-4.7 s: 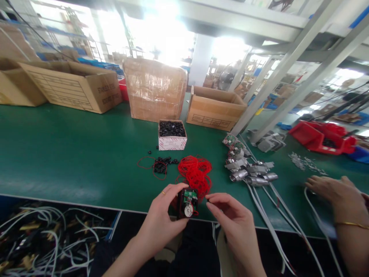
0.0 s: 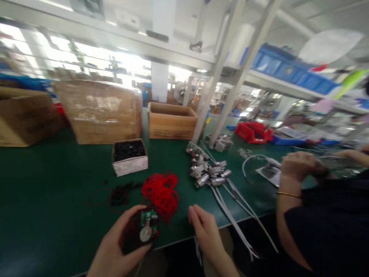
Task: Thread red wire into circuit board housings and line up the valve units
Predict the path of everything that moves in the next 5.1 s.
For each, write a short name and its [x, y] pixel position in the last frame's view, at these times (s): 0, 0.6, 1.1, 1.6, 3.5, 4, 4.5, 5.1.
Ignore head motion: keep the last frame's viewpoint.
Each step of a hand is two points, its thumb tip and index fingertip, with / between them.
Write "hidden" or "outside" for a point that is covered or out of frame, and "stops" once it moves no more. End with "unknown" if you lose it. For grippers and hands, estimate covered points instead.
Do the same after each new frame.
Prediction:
black valve unit with circuit board, gauge and cable: [148, 227] [141, 237] [142, 238] [141, 239] [144, 216] [143, 217] stops
left hand: [147, 240]/[142, 211] [141, 256]/[141, 220] [140, 257]/[141, 221] [141, 257]/[140, 220] [133, 243]/[127, 209] [140, 230]/[141, 206] [138, 233]/[136, 200] [105, 243]/[93, 266]
right hand: [189, 206]/[192, 226] [187, 213]/[191, 230] [187, 212]/[190, 231] [188, 222]/[188, 222] [203, 206]/[194, 211] [198, 211]/[194, 217] stops

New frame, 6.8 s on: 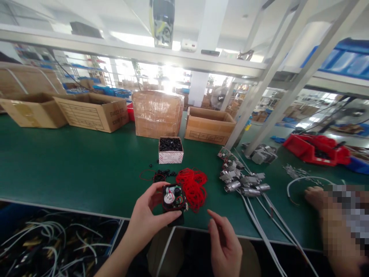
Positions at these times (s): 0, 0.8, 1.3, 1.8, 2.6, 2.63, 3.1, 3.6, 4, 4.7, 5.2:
black valve unit with circuit board, gauge and cable: [173, 198] [219, 218] [236, 219] [226, 212] [228, 212] [228, 212] [230, 215] [227, 207] [228, 205] [229, 209] [230, 209]
left hand: [178, 211]/[170, 187] [216, 217]/[213, 200] [226, 240]/[220, 214] [234, 229]/[221, 199] [233, 224]/[225, 199] [233, 224]/[225, 199] [225, 226]/[226, 203] [234, 206]/[228, 202] [231, 204]/[227, 203] [211, 214]/[217, 220] [180, 214]/[184, 212]
right hand: [210, 223]/[206, 213] [235, 246]/[224, 231] [230, 240]/[237, 231] [241, 233]/[240, 221] [239, 223]/[238, 208] [239, 224]/[238, 208] [227, 225]/[236, 210] [231, 215]/[232, 205] [231, 214]/[230, 206] [219, 213]/[234, 203] [221, 216]/[228, 218]

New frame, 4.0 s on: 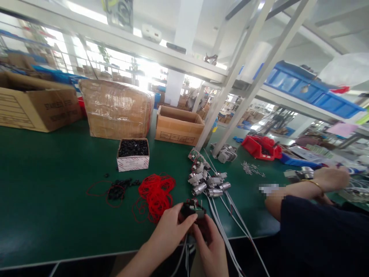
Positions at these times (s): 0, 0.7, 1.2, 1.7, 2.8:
black valve unit with circuit board, gauge and cable: [193, 213] [194, 215] [195, 216] [190, 197] [180, 166]
pile of red wire loops: [156, 195] [156, 195] [156, 195] [155, 191] [133, 204]
left hand: [194, 213]/[193, 210] [173, 230]/[179, 235] [135, 238]/[140, 235] [166, 202]/[171, 192] [122, 210]/[139, 211]
right hand: [195, 222]/[196, 212] [185, 223]/[200, 208] [186, 226]/[193, 225] [183, 204]/[190, 207] [174, 170]/[180, 175]

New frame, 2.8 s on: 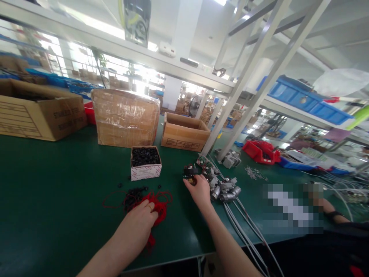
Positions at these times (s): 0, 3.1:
pile of red wire loops: [151, 215] [143, 226]
left hand: [142, 222]/[157, 222] [110, 221]/[111, 222]
right hand: [185, 178]/[191, 183] [183, 175]/[186, 169]

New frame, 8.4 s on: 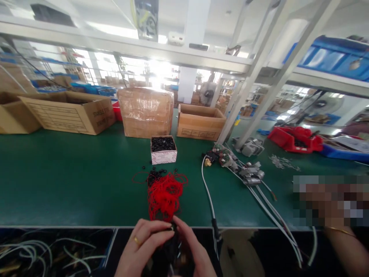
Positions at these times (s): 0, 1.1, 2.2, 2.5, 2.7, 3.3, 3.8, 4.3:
black valve unit with circuit board, gauge and cable: [170, 246] [188, 219] hidden hidden [189, 214] [191, 216] [190, 220] [191, 220]
single red wire loop: hidden hidden hidden hidden [176, 177] [199, 236] [194, 208] hidden
left hand: [176, 261]/[180, 232] [194, 232]/[193, 206] unknown
right hand: outside/[173, 221] [204, 210]/[194, 195] unknown

